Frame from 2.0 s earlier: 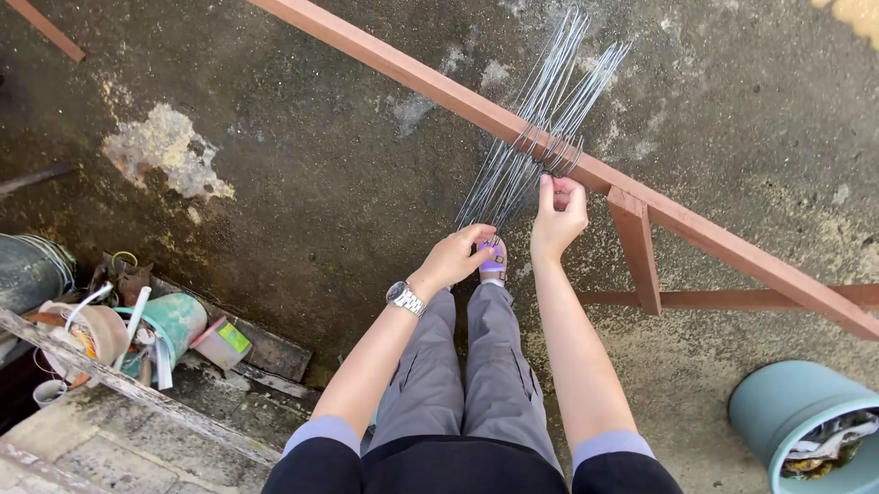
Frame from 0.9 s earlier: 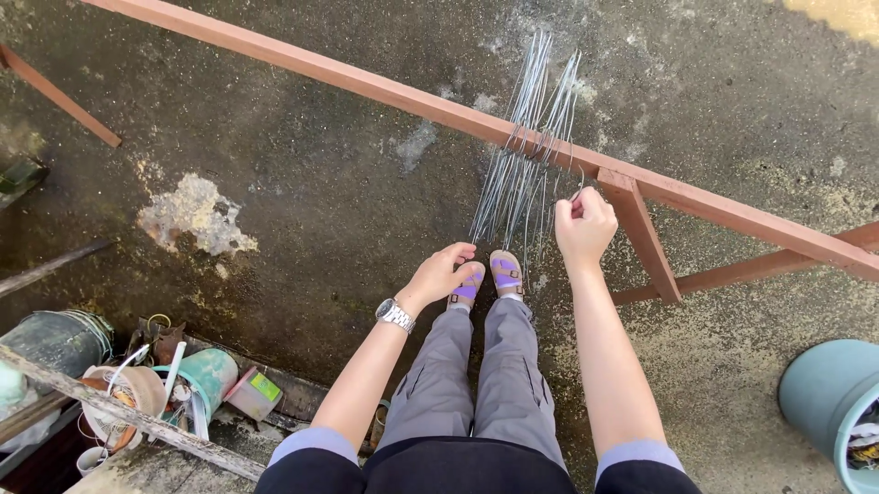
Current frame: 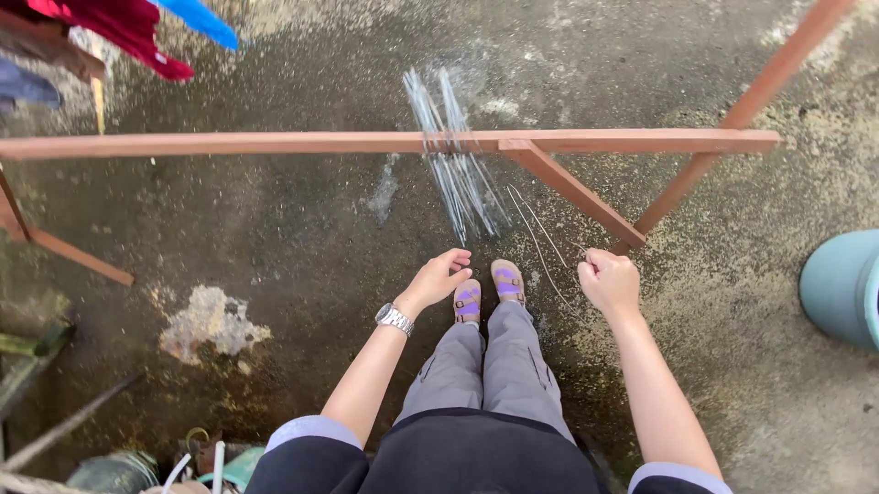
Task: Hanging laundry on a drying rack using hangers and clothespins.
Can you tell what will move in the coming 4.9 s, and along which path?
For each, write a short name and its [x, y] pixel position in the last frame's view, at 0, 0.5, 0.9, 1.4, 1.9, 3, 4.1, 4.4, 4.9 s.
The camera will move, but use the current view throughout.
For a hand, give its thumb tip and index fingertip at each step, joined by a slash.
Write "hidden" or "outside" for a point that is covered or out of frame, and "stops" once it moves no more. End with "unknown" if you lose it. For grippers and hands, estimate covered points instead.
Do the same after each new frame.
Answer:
wire clothes hanger: [547, 250] [684, 294] outside outside outside outside outside outside outside
dark olive zippered dress: hidden outside outside outside outside [876, 268] outside outside outside
left hand: [470, 273]/[469, 255] [666, 296]/[688, 268] outside/[865, 407] outside outside [822, 284]/[830, 279] outside outside outside
right hand: [589, 263]/[594, 273] [758, 358]/[767, 364] outside outside outside outside outside outside outside

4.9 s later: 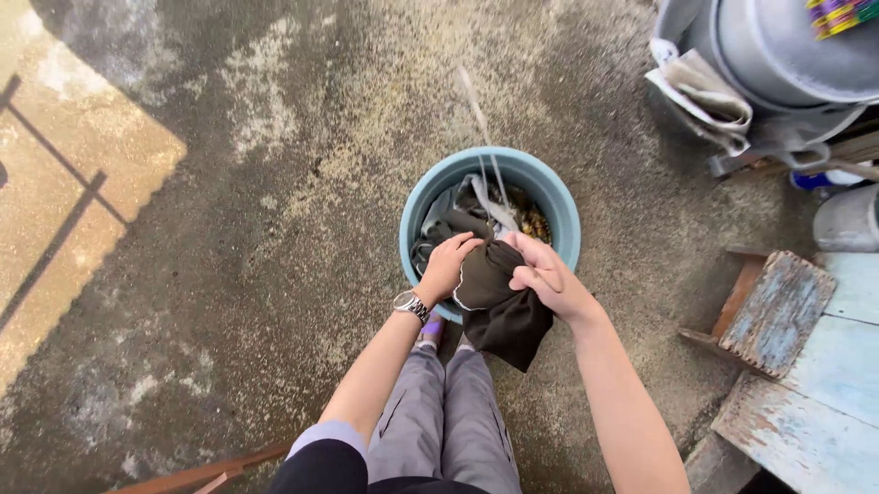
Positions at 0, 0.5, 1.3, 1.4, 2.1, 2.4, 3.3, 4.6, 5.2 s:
wire clothes hanger: [494, 185] [862, 162] hidden hidden hidden hidden outside [771, 155] [603, 144]
dark olive zippered dress: [500, 295] [609, 282] [797, 90] [795, 116] [654, 237] [599, 232] [532, 195] [506, 284] [492, 341]
left hand: [464, 261]/[482, 238] [512, 208]/[528, 196] unknown
right hand: [511, 271]/[501, 260] [759, 224]/[754, 169] [604, 247]/[633, 207] [616, 233]/[643, 194] outside/[845, 10] [738, 52]/outside [839, 155]/[837, 142] [690, 254]/[682, 240] [549, 213]/[549, 202]

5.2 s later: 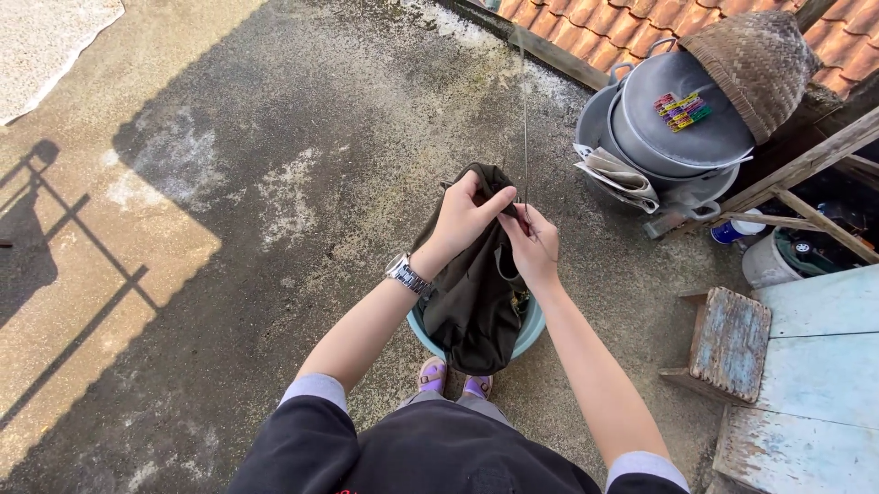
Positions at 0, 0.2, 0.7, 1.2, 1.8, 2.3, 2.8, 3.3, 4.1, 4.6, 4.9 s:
wire clothes hanger: [525, 172] [576, 226] [654, 179] [644, 169] [581, 242] [515, 257] [532, 249] [533, 218] [487, 217] [490, 232] [494, 235]
dark olive zippered dress: [474, 281] [483, 276] [499, 274] [494, 282] [455, 271] [466, 284] [470, 265] [469, 270] [454, 273] [480, 279] [479, 285]
left hand: [506, 193]/[498, 189] [499, 195]/[485, 196] [417, 228]/[433, 203] [462, 245]/[461, 238] [446, 169]/[448, 161] [495, 196]/[491, 181] [507, 203]/[502, 184] [510, 195]/[484, 191] [411, 198]/[392, 203] [421, 222]/[405, 218] [420, 227]/[405, 226]
right hand: [502, 214]/[502, 210] [541, 203]/[534, 211] [626, 190]/[620, 196] [614, 192]/[610, 207] [594, 251]/[582, 248] [527, 241]/[517, 242] [545, 229]/[534, 226] [554, 222]/[580, 199] [552, 246]/[549, 246] [597, 217]/[598, 224] [612, 211]/[612, 218]

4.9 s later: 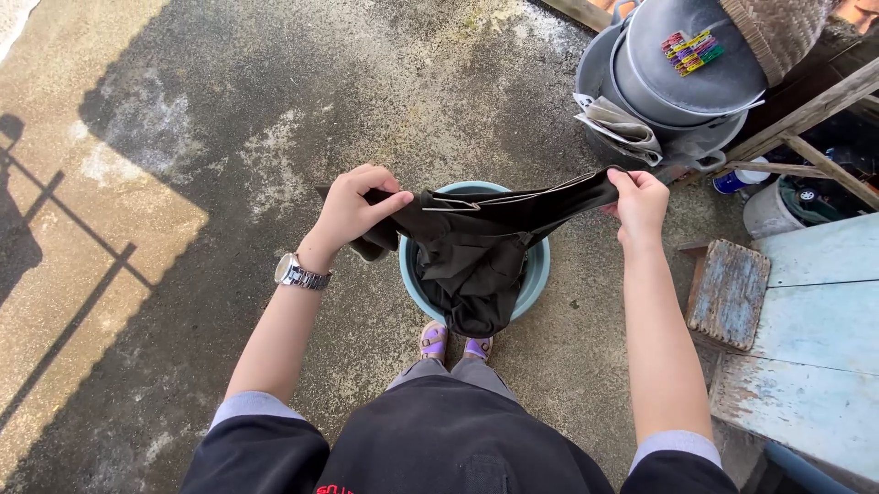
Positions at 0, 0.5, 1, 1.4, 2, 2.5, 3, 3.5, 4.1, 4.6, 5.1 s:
wire clothes hanger: [488, 200] [489, 201] [511, 173] [500, 200] [499, 236] [495, 252] [511, 264] stops
dark olive zippered dress: [474, 254] [472, 254] [472, 244] [475, 253] [470, 250] [469, 262] stops
left hand: [408, 198]/[392, 197] [405, 194]/[388, 194] [448, 175]/[429, 181] [460, 190]/[445, 191] [485, 230]/[471, 223] [492, 245]/[484, 235] [447, 293]/[443, 280] [451, 296]/[448, 285] [452, 297]/[449, 285] [457, 296]/[452, 286] [460, 295]/[457, 290]
right hand: [612, 168]/[612, 175] [615, 173]/[616, 178] [492, 224]/[496, 220] [510, 240]/[510, 238] [506, 267]/[515, 259] [493, 268]/[485, 269] [515, 277]/[507, 280] [524, 293]/[545, 292] [466, 291]/[464, 292] [465, 298]/[462, 301] [471, 304]/[471, 307]

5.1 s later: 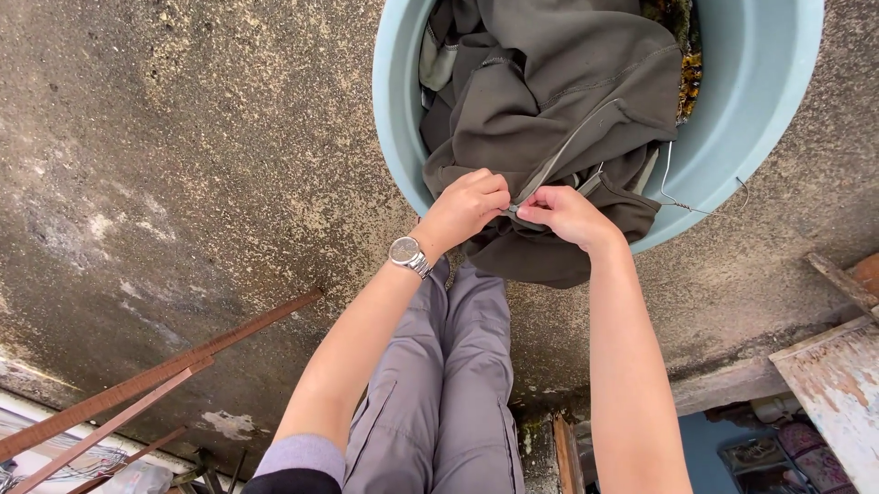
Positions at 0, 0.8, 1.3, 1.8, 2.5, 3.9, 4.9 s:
wire clothes hanger: [662, 185] [662, 185] [662, 185] [701, 186] hidden hidden hidden
left hand: [502, 216]/[500, 209] [480, 207]/[468, 201] [476, 196]/[477, 178] [476, 180]/[475, 164] unknown
right hand: [521, 214]/[518, 214] [635, 189]/[641, 185] [672, 194]/[665, 201] [712, 193]/[693, 193] unknown

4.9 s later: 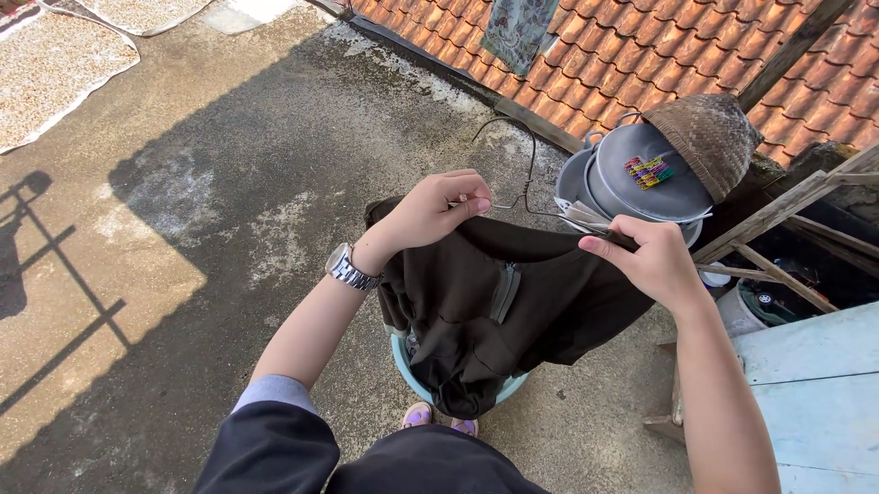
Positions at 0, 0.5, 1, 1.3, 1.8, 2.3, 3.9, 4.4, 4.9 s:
wire clothes hanger: [525, 213] [505, 158] [570, 71] outside outside outside hidden hidden hidden
dark olive zippered dress: [488, 309] [475, 286] [558, 233] [679, 158] [721, 15] outside outside outside hidden
left hand: [488, 204]/[484, 205] [476, 143]/[469, 145] [558, 43]/[556, 29] outside outside outside outside outside outside
right hand: [586, 245]/[611, 242] [596, 235]/[596, 244] [687, 177]/[659, 173] [836, 68]/[798, 77] outside outside unknown

